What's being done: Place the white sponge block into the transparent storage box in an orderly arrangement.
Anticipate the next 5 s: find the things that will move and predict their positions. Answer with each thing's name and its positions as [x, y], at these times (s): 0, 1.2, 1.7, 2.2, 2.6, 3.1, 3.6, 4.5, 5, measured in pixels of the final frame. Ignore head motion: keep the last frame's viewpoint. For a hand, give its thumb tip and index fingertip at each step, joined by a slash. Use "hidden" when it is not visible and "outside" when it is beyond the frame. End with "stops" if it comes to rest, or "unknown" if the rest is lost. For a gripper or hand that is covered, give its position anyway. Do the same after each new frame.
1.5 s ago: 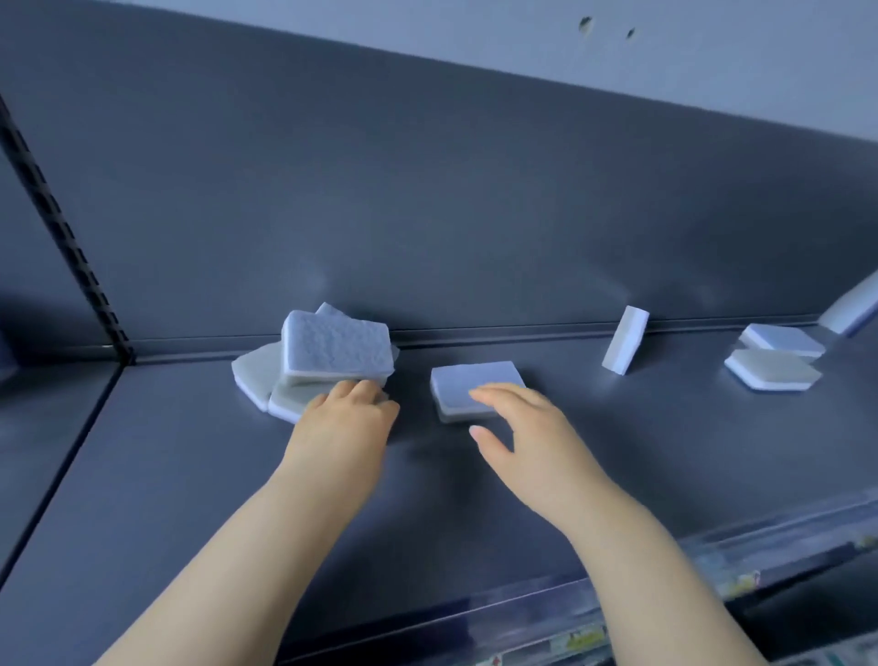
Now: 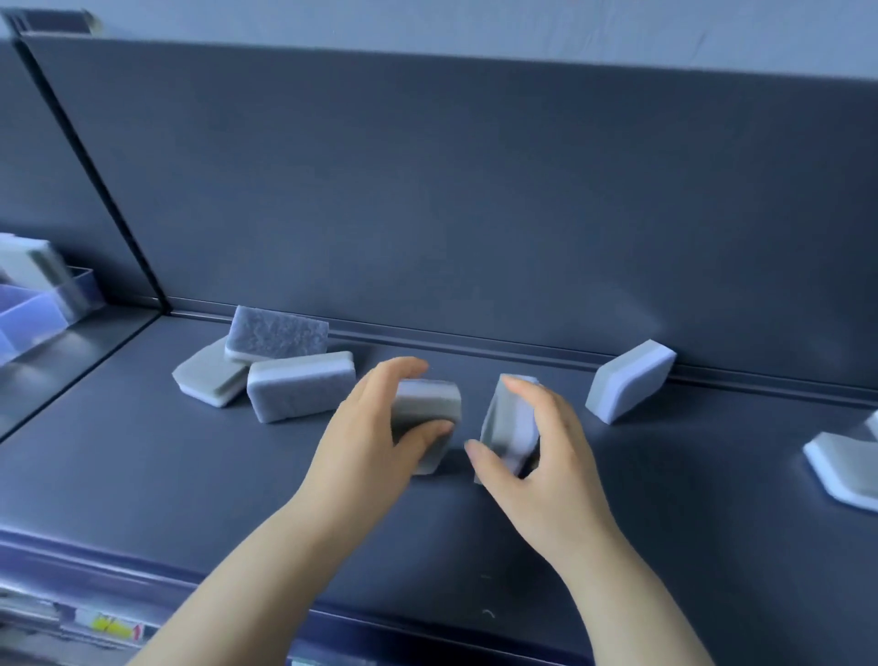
white-grey sponge block: [425, 420] outside outside outside outside outside outside outside outside
white-grey sponge block: [509, 424] outside outside outside outside outside outside outside outside
left hand: [448, 418]/[439, 375] outside outside outside outside outside outside outside outside
right hand: [471, 447]/[492, 380] outside outside outside outside outside outside outside outside

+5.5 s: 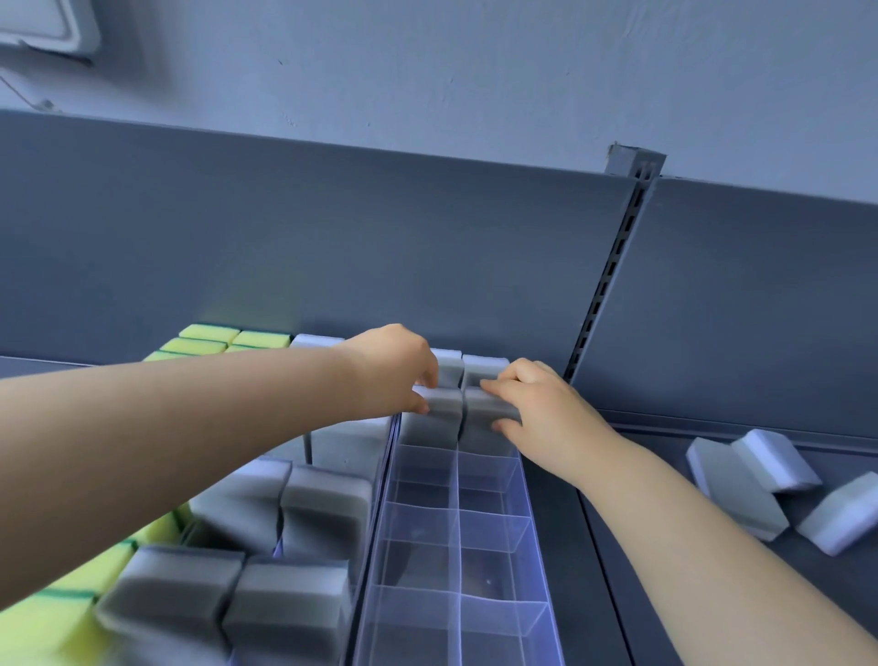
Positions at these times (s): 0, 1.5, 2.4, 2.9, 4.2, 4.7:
white-grey sponge block: [735, 488] [735, 488] [735, 488] [779, 497] outside outside
white-grey sponge block: [841, 514] [841, 514] [841, 514] [853, 522] outside outside
left hand: [430, 399]/[434, 377] outside [808, 567]/[797, 530] [821, 567]/[791, 527] outside outside
right hand: [489, 410]/[479, 363] outside outside outside/[867, 469] outside outside

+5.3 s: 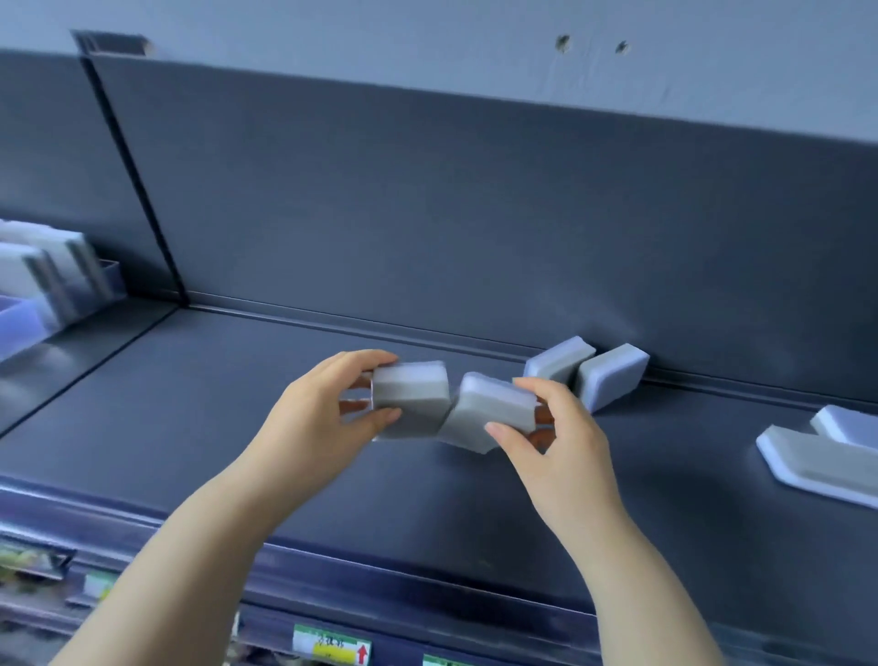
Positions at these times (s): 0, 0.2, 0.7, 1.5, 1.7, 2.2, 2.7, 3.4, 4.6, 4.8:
white-grey sponge block: [409, 400] [232, 413] outside outside outside outside outside outside stops
white-grey sponge block: [487, 413] [359, 412] outside outside outside outside outside outside outside outside
left hand: [393, 411]/[401, 365] [217, 437]/[203, 377] outside outside outside outside outside outside outside outside
right hand: [489, 426]/[509, 384] [362, 432]/[382, 394] outside outside outside outside outside outside outside outside

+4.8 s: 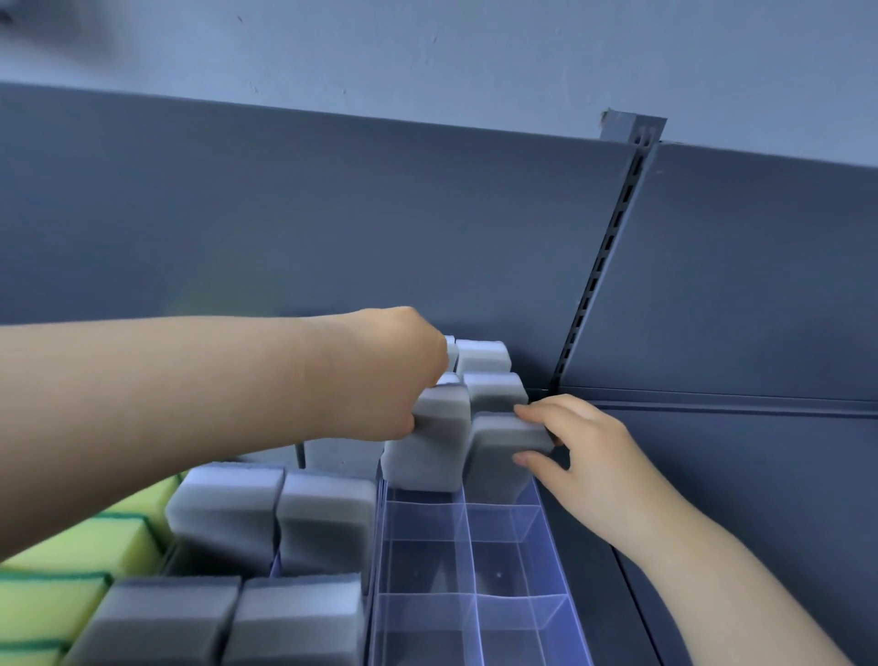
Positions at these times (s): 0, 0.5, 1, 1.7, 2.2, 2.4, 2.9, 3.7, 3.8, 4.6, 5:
white-grey sponge block: [428, 438] [429, 452] [428, 455] [430, 458] [430, 458] [427, 452] [427, 452] [427, 452] [427, 452] hidden hidden
left hand: [410, 395]/[415, 383] [425, 429]/[428, 396] [442, 436]/[450, 393] [443, 433]/[455, 403] [444, 432]/[457, 399] [444, 430]/[456, 394] [462, 417]/[475, 391] outside outside outside outside
right hand: [513, 447]/[506, 398] [510, 448]/[504, 393] [505, 451]/[493, 405] [510, 448]/[496, 418] [509, 453]/[495, 413] [507, 457]/[493, 407] [505, 464]/[491, 411] outside outside unknown

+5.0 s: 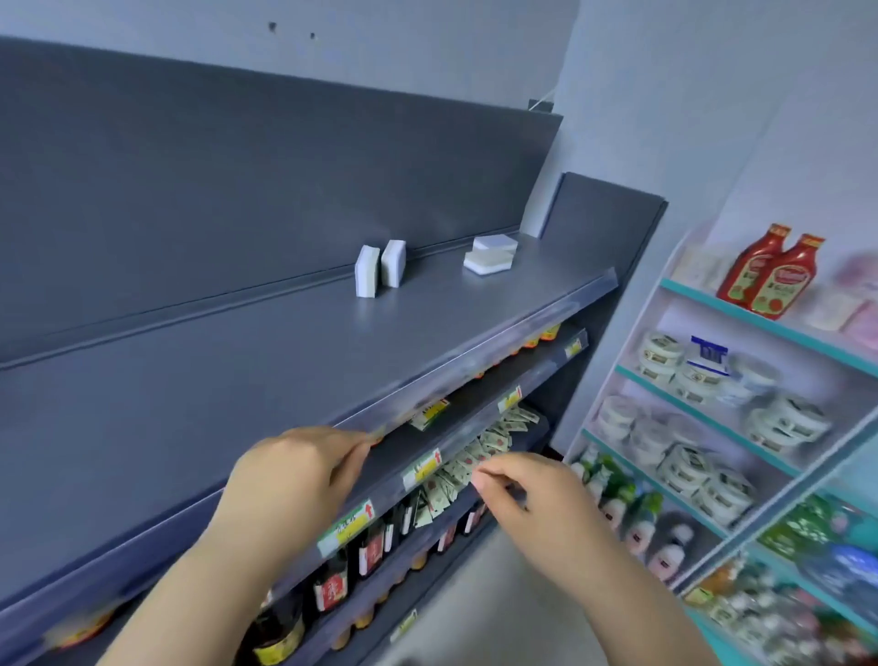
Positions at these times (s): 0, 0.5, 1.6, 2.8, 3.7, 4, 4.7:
white-grey sponge block: [366, 271] [366, 271] [383, 284] [475, 272] [469, 281] [458, 278] [305, 571]
white-grey sponge block: [394, 262] [394, 262] [400, 278] [487, 268] [492, 261] [476, 265] [341, 435]
left hand: [359, 443]/[356, 467] [372, 289]/[365, 292] [395, 325]/[385, 273] [496, 254]/[475, 239] [477, 274]/[469, 257] [467, 277]/[469, 254] [354, 568]/[296, 551]
right hand: [472, 473]/[465, 477] [493, 300]/[486, 302] [425, 280]/[407, 263] [494, 260]/[480, 232] [496, 261]/[490, 229] [489, 261]/[481, 239] [382, 428]/[356, 396]

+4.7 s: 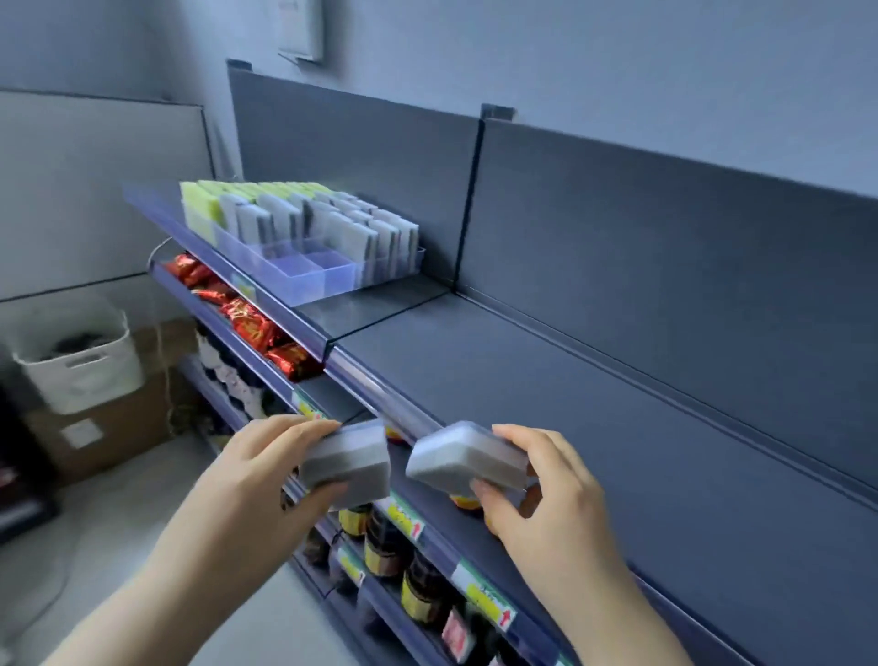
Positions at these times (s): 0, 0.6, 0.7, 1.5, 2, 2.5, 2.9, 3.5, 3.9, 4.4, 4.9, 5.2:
white-grey sponge block: [346, 463] [219, 317] [235, 267] [255, 140] [250, 143] [264, 139] [277, 154] [265, 161] [281, 197] [289, 214] [285, 205] [285, 205]
white-grey sponge block: [465, 460] [303, 310] [313, 261] [303, 167] [295, 188] [299, 201] [302, 215] [306, 226] [307, 226] [305, 221] stops
left hand: [339, 490]/[337, 428] [209, 339]/[208, 293] [224, 288]/[221, 244] [252, 155]/[255, 136] [265, 166]/[283, 152] [275, 164]/[285, 147] [284, 177]/[298, 160] [284, 188]/[296, 169] [301, 214]/[323, 205] [308, 231]/[331, 219] [305, 223]/[332, 211] [294, 220]/[306, 206]
right hand: [475, 488]/[484, 438] [321, 331]/[331, 296] [331, 281]/[341, 252] [327, 187]/[332, 165] [317, 207]/[318, 180] [320, 215]/[325, 194] [321, 227]/[328, 207] [321, 237]/[332, 215] [323, 237]/[332, 215] [320, 234]/[331, 210] [315, 225]/[330, 203] [311, 221]/[328, 203]

